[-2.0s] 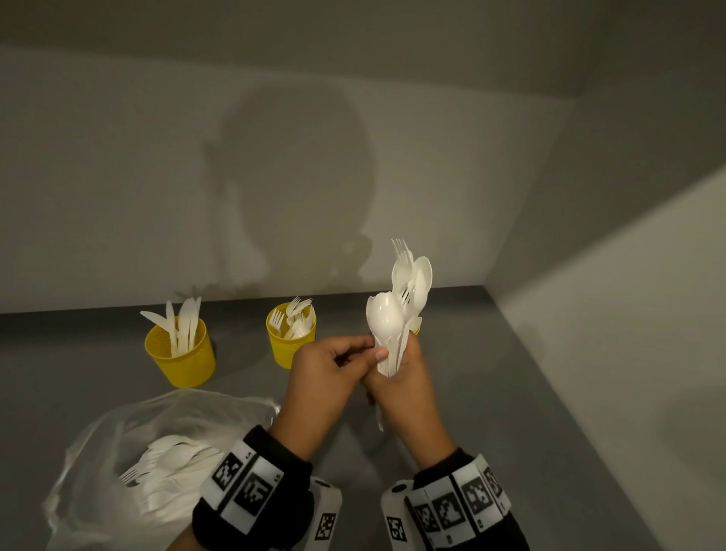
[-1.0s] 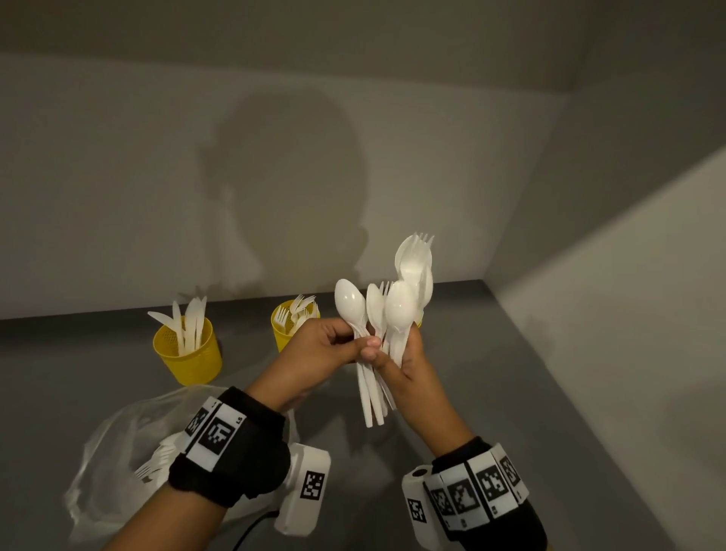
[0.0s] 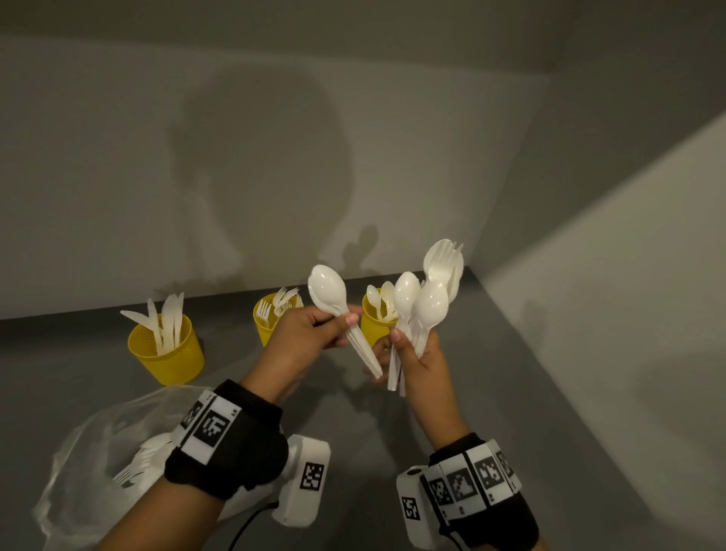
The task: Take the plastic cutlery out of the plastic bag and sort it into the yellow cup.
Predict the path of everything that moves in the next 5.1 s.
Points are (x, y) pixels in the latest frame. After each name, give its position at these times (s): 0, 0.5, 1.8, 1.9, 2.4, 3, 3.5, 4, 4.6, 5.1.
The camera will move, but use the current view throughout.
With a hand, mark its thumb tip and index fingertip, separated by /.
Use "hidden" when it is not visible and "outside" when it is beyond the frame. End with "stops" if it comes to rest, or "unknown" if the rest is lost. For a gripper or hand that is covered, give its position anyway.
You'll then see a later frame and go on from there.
bunch of white plastic spoons and forks: (424, 312) (494, 329) (481, 316) (482, 316) (456, 309) (392, 304) (437, 305) (460, 307) (344, 319) (364, 322)
small stack of white plastic spoons: (343, 318) (378, 281) hidden hidden hidden hidden hidden hidden hidden hidden
white plastic spoon: (402, 318) (472, 332) (375, 258) (378, 266) hidden hidden hidden hidden hidden hidden
white plastic spoon: hidden hidden hidden hidden (456, 319) (365, 300) (333, 261) (390, 294) hidden hidden
white plastic fork: hidden hidden hidden hidden hidden hidden hidden hidden (318, 298) (239, 260)
left hand: (354, 315)/(361, 309) (384, 285)/(379, 282) (378, 257)/(374, 252) (378, 263)/(374, 259) (415, 304)/(416, 300) (377, 305)/(384, 303) (341, 263)/(341, 261) (398, 296)/(385, 277) (328, 324)/(326, 313) (241, 259)/(240, 259)
right hand: (395, 329)/(393, 317) (465, 340)/(456, 341) (456, 329)/(446, 330) (456, 329)/(445, 331) (434, 324)/(426, 329) (396, 343)/(389, 325) (419, 340)/(412, 338) (443, 336)/(438, 334) (332, 353)/(320, 350) (350, 354)/(343, 353)

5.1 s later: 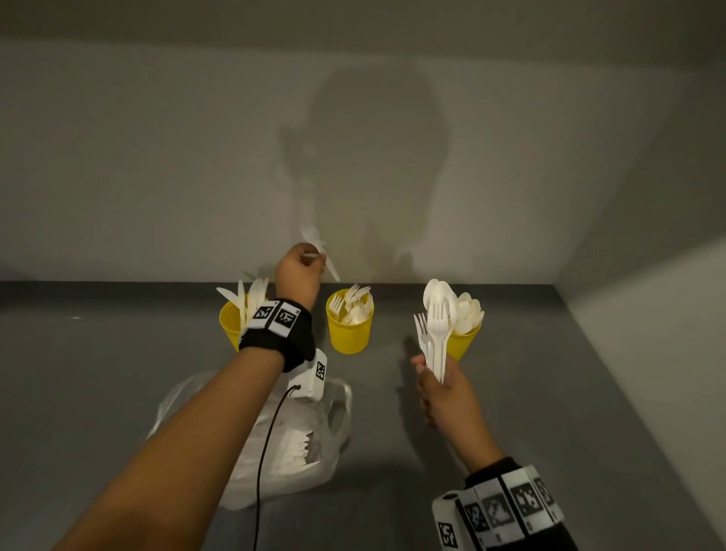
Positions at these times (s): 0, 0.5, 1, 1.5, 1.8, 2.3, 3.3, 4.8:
bunch of white plastic spoons and forks: (437, 332) (435, 326) (425, 324) (445, 317) (465, 323) (445, 328) (463, 338) hidden
white plastic fork: hidden hidden (424, 335) (432, 335) (418, 341) (418, 340) (334, 255) (340, 297)
left hand: (323, 253)/(322, 254) (330, 282)/(321, 267) (430, 353)/(418, 338) (436, 349)/(437, 344) (423, 343)/(429, 343) (429, 353)/(430, 342) (338, 261)/(331, 251) unknown
right hand: (419, 362)/(412, 360) (418, 355)/(411, 353) (404, 364)/(399, 356) (424, 350)/(410, 352) (447, 348)/(423, 350) (434, 359)/(417, 341) (450, 354)/(441, 357) unknown

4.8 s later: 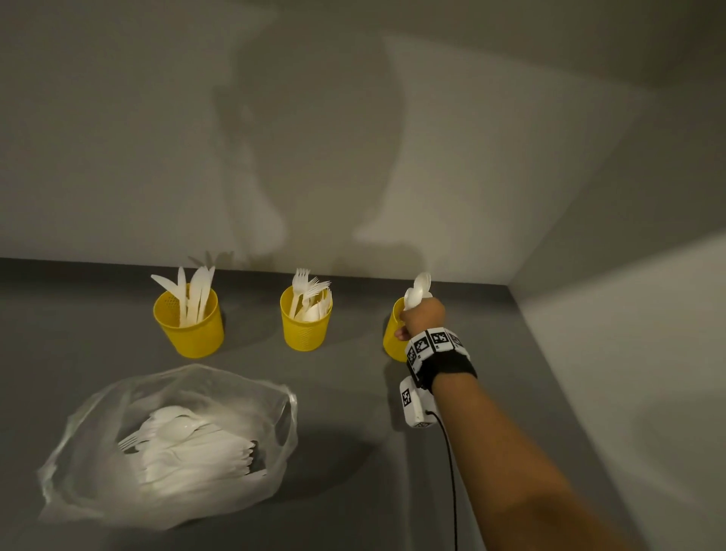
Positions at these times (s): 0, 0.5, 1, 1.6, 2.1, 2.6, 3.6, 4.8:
clear plastic bag of cutlery: (172, 448) (172, 448) (172, 448) (203, 427) (211, 430) (224, 419) (91, 448) (66, 462)
bunch of white plastic forks and knives: hidden hidden hidden hidden hidden (176, 437) outside (357, 365)

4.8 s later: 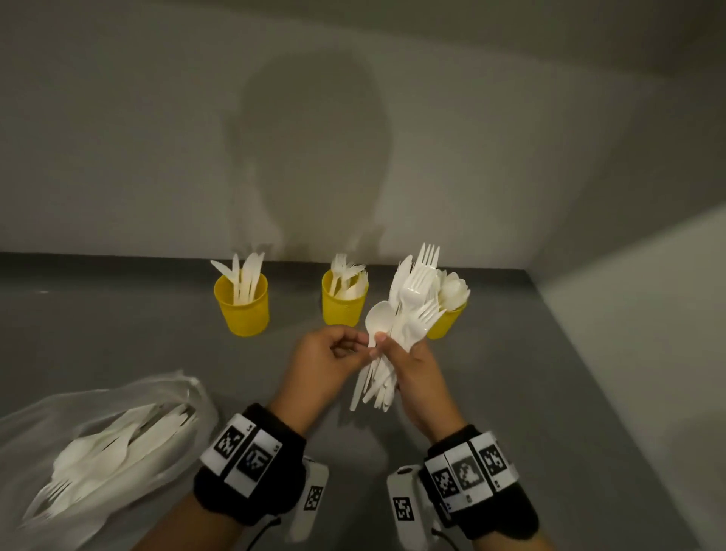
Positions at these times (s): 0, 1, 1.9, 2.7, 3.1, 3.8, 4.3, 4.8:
bunch of white plastic forks and knives: (406, 320) (527, 310) (425, 299) (374, 302) (364, 295) (361, 290) (355, 299) (372, 289)
few white plastic knives: hidden hidden (380, 293) (339, 295) (268, 266) (245, 272) hidden hidden
left hand: (376, 355)/(372, 344) (447, 296)/(430, 276) (384, 295)/(387, 282) (342, 296)/(350, 287) (273, 267)/(275, 255) (247, 258)/(233, 248) (340, 295)/(344, 288) (258, 247)/(257, 238)
right hand: (377, 332)/(380, 309) (508, 314)/(503, 305) (406, 312)/(387, 312) (349, 306)/(346, 295) (344, 302)/(339, 305) (340, 299)/(333, 300) (334, 311)/(329, 300) (350, 295)/(341, 293)

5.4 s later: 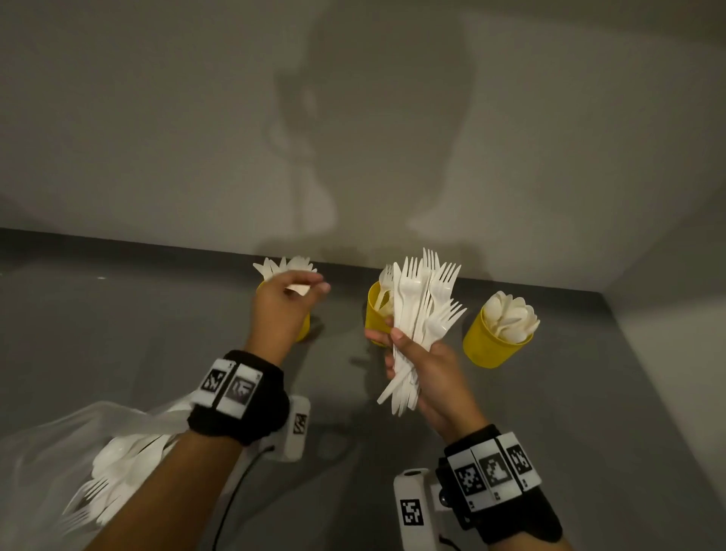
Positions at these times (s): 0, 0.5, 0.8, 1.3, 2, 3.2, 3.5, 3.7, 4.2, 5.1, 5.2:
bunch of white plastic forks and knives: (417, 324) (424, 321) (425, 314) (419, 320) (477, 344) (557, 358) (540, 347) (535, 339) (519, 331) (509, 338) (508, 337)
white plastic knife: hidden (375, 305) (274, 244) hidden hidden hidden hidden hidden hidden hidden hidden
white plastic fork: hidden hidden hidden hidden (424, 305) (405, 288) (405, 288) (405, 288) (405, 288) hidden hidden
few white plastic forks: hidden hidden hidden hidden hidden hidden hidden hidden (502, 317) (404, 264) (390, 257)
left hand: (324, 287)/(320, 277) (379, 318)/(382, 313) (283, 253)/(278, 249) (312, 291)/(303, 283) (433, 316)/(427, 306) (399, 304)/(371, 285) (473, 330)/(460, 311) (541, 369)/(528, 346) (511, 336)/(523, 346) (411, 265)/(411, 272) (396, 258)/(393, 265)
right hand: (392, 330)/(383, 316) (393, 326)/(383, 312) (399, 320)/(394, 309) (398, 323)/(396, 339) (446, 341)/(434, 357) (530, 355)/(527, 371) (507, 349)/(512, 359) (525, 343)/(497, 361) (479, 356)/(505, 320) (498, 341)/(496, 344) (500, 339)/(497, 346)

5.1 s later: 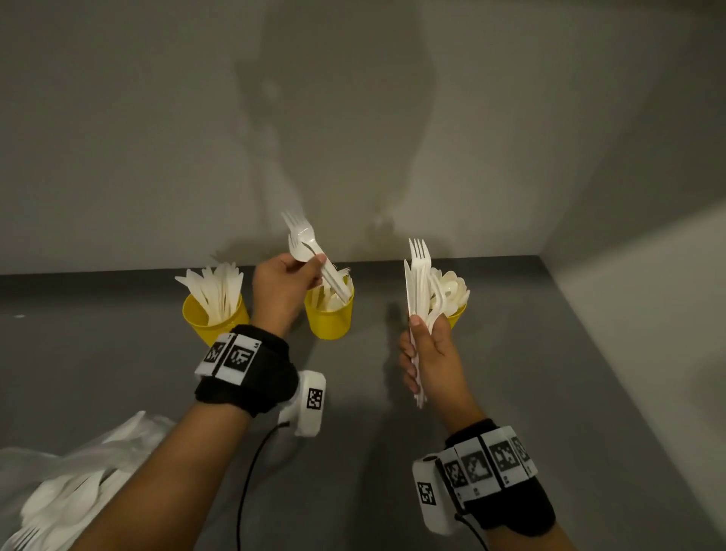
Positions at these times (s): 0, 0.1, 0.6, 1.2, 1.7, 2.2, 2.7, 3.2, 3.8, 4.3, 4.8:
bunch of white plastic forks and knives: (422, 312) (422, 312) (420, 312) (408, 327) (423, 333) (417, 315) (410, 298) (386, 319) (408, 332) (373, 335) hidden
white plastic fork: hidden hidden (412, 290) (390, 297) (300, 238) hidden hidden hidden hidden hidden hidden
small stack of white plastic forks: hidden hidden hidden hidden hidden hidden (414, 305) (339, 279) (310, 275) hidden hidden
left hand: (322, 256)/(325, 262) (310, 250)/(311, 258) (329, 280)/(302, 257) (392, 308)/(396, 305) (306, 236)/(300, 233) (318, 293)/(295, 273) (418, 324)/(415, 311) (334, 279)/(339, 272) (309, 279)/(306, 275) (284, 324)/(289, 310) unknown
right hand: (413, 317)/(410, 321) (415, 315)/(412, 323) (411, 314)/(394, 317) (395, 326)/(383, 324) (407, 333)/(399, 335) (399, 325)/(397, 312) (415, 313)/(386, 313) (375, 333)/(370, 329) (403, 329)/(392, 325) (363, 332)/(359, 331) unknown

